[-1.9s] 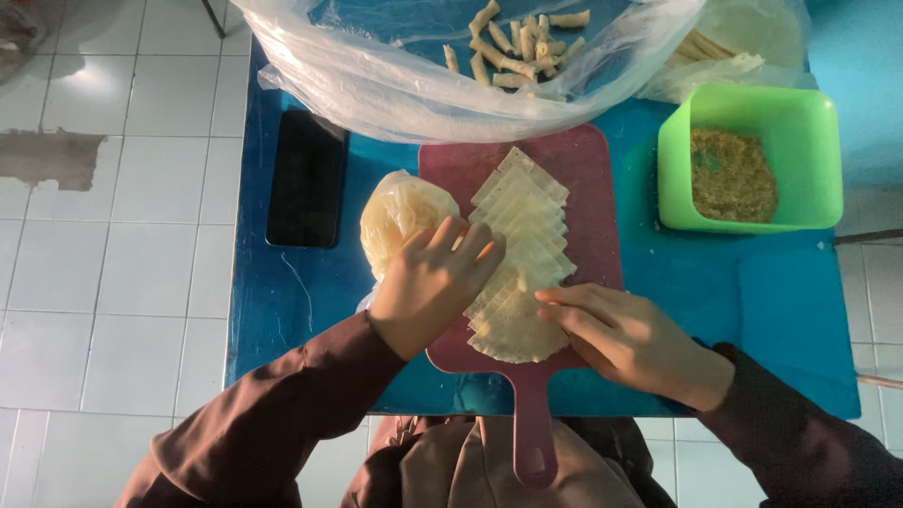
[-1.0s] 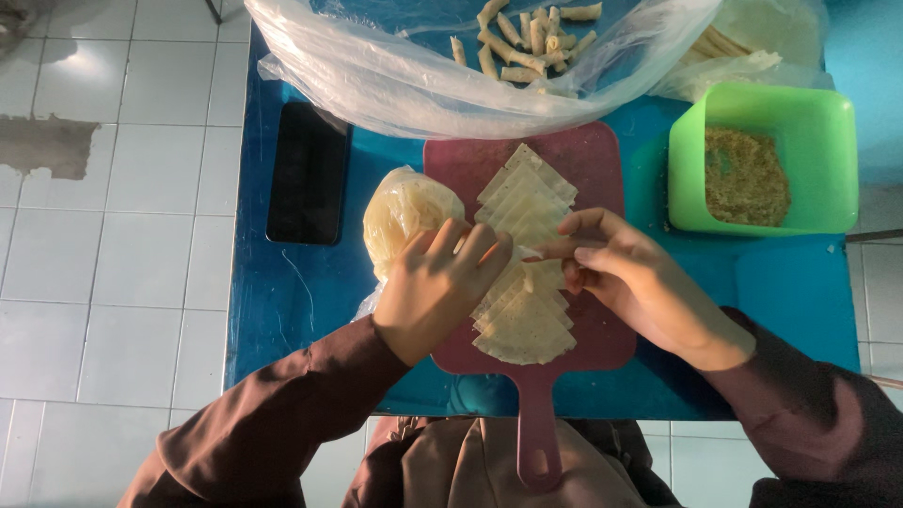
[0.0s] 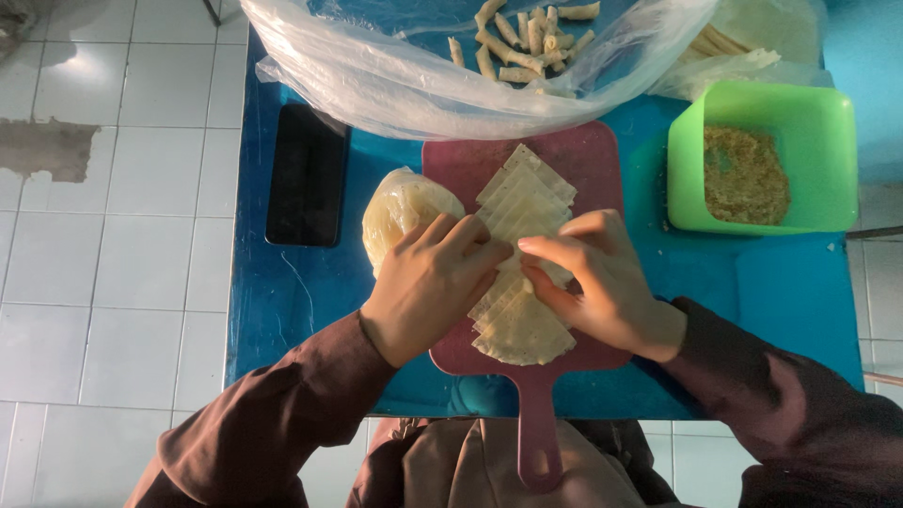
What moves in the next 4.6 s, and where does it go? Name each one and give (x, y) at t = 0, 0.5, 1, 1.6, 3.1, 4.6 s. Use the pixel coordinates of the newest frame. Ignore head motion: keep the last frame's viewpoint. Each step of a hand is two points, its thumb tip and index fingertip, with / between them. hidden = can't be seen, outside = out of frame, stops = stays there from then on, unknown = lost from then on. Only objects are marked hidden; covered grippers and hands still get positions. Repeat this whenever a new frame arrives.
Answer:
clear plastic bag of pale yellow paste: (408, 220) (402, 233) stops
left hand: (496, 276)/(509, 251) (404, 267)/(416, 243) (439, 304)/(396, 275) (507, 349)/(521, 316) (511, 352)/(521, 308) (507, 357)/(517, 316)
right hand: (532, 269)/(525, 239) (569, 259)/(553, 205) (570, 263)/(524, 246) (568, 328)/(529, 305) (579, 328)/(536, 292) (560, 318)/(522, 263)

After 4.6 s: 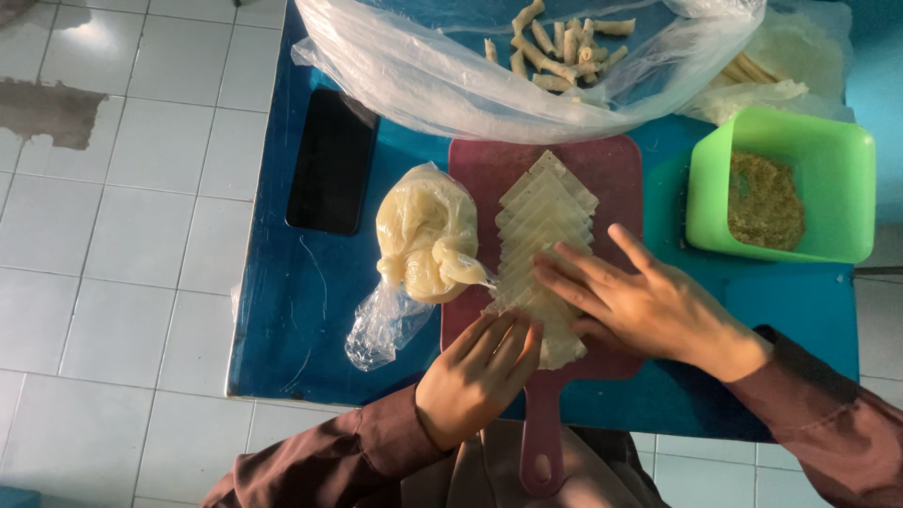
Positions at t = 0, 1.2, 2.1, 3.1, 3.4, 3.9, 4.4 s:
left hand: (518, 361)/(532, 322) (513, 338)/(519, 259) stops
right hand: (571, 328)/(540, 271) (568, 300)/(555, 234) (557, 330)/(525, 279) (577, 300)/(534, 254) (641, 228)/(600, 170) (583, 257)/(552, 202) (586, 274)/(558, 214)

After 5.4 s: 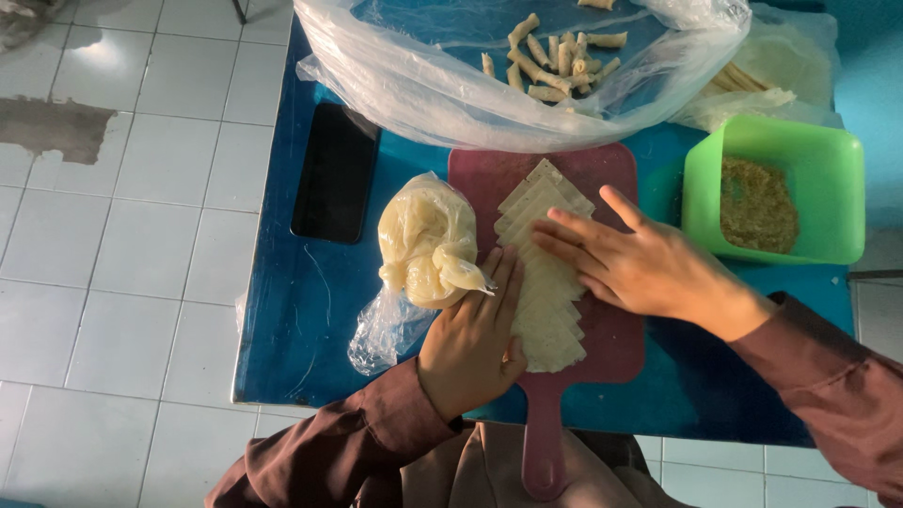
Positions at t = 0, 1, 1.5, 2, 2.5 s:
left hand: (510, 343)/(514, 262) (510, 292)/(519, 265) stops
right hand: (578, 279)/(537, 237) (583, 263)/(558, 203) (578, 275)/(545, 234) (629, 201)/(590, 150) (576, 244)/(555, 180)

